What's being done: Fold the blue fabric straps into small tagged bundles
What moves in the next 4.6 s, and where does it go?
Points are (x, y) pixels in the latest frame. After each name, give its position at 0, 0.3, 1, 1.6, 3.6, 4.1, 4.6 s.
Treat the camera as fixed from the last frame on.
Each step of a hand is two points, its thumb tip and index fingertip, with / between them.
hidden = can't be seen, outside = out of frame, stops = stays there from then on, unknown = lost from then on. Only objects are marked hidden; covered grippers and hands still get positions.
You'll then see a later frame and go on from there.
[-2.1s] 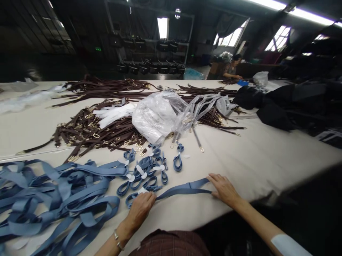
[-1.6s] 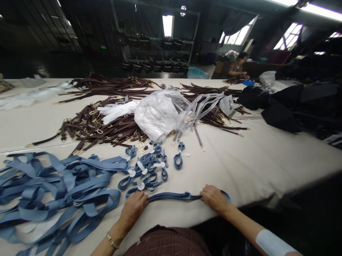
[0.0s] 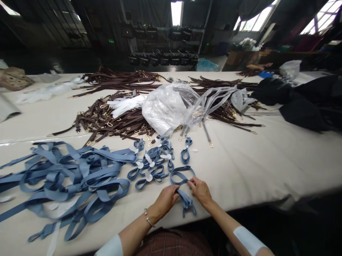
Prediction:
blue fabric strap: (183, 189) (186, 187) (184, 174) (182, 179) hidden hidden hidden
white tag strip: hidden hidden hidden hidden (75, 196) (62, 203) (63, 202)
left hand: (177, 194)/(181, 191) (182, 185)/(181, 184) (180, 178)/(184, 171) (180, 180)/(182, 170) unknown
right hand: (189, 181)/(189, 185) (187, 184)/(189, 187) (188, 178)/(184, 174) (184, 178)/(181, 176) unknown

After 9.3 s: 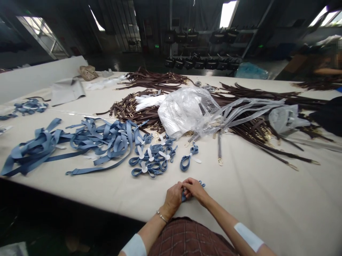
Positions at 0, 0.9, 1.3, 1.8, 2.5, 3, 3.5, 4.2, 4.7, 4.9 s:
blue fabric strap: (186, 193) (188, 186) (184, 190) (198, 186) (197, 159) stops
white tag strip: (184, 188) (189, 184) (189, 186) (189, 187) (196, 161) stops
blue fabric strap: (119, 163) (119, 163) (119, 163) (119, 163) (119, 163) (124, 154) (131, 166) (130, 139) (110, 145) (105, 134)
left hand: (181, 188)/(184, 190) (184, 191)/(186, 190) (181, 195)/(181, 195) (187, 194)/(186, 197) (147, 160)/(148, 154) (130, 172)/(133, 170) unknown
right hand: (182, 183)/(184, 185) (189, 175)/(190, 176) (189, 175)/(190, 177) (186, 182)/(187, 183) (193, 153)/(196, 152) (153, 170)/(157, 174) (131, 155)/(137, 154) (148, 150)/(158, 127) (132, 127)/(138, 122) (79, 74)/(100, 74)

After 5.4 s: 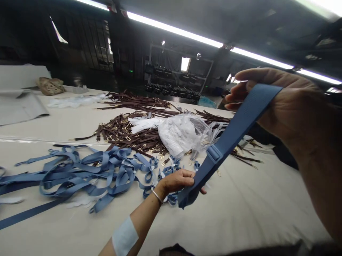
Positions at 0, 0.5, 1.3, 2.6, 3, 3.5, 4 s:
blue fabric strap: (227, 141) (208, 181) (213, 208) (207, 211) (201, 220) (205, 224) (211, 215)
left hand: (195, 183)/(196, 187) (161, 192)/(154, 195) (174, 214)/(178, 210) (180, 218)/(181, 221) (177, 218)/(178, 217) (183, 209)/(179, 209) (205, 212)/(207, 205)
right hand: (248, 87)/(238, 78) (253, 178)/(246, 160) (248, 206)/(243, 204) unknown

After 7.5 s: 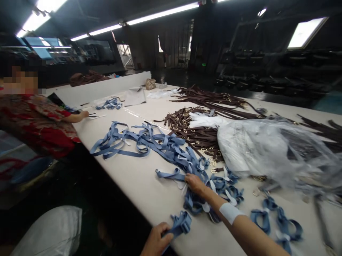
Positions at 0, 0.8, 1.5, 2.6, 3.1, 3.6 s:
blue fabric strap: (180, 224) (217, 238) outside outside outside outside
white tag strip: (184, 189) (274, 228) outside hidden hidden outside
right hand: (189, 183)/(186, 185) (291, 243)/(277, 232) outside outside outside outside

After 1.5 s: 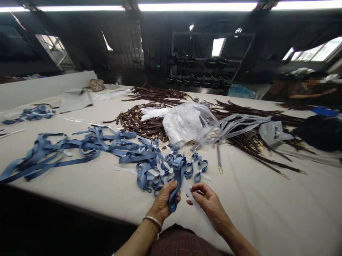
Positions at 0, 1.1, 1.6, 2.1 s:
blue fabric strap: (177, 181) (208, 192) (208, 196) (197, 199)
white tag strip: (193, 200) hidden hidden (189, 192)
left hand: (179, 182)/(177, 183) (199, 199)/(199, 197) (209, 216)/(197, 181) (195, 207)/(190, 195)
right hand: (192, 192)/(191, 190) (198, 197)/(198, 196) (184, 188)/(182, 189) (197, 209)/(196, 209)

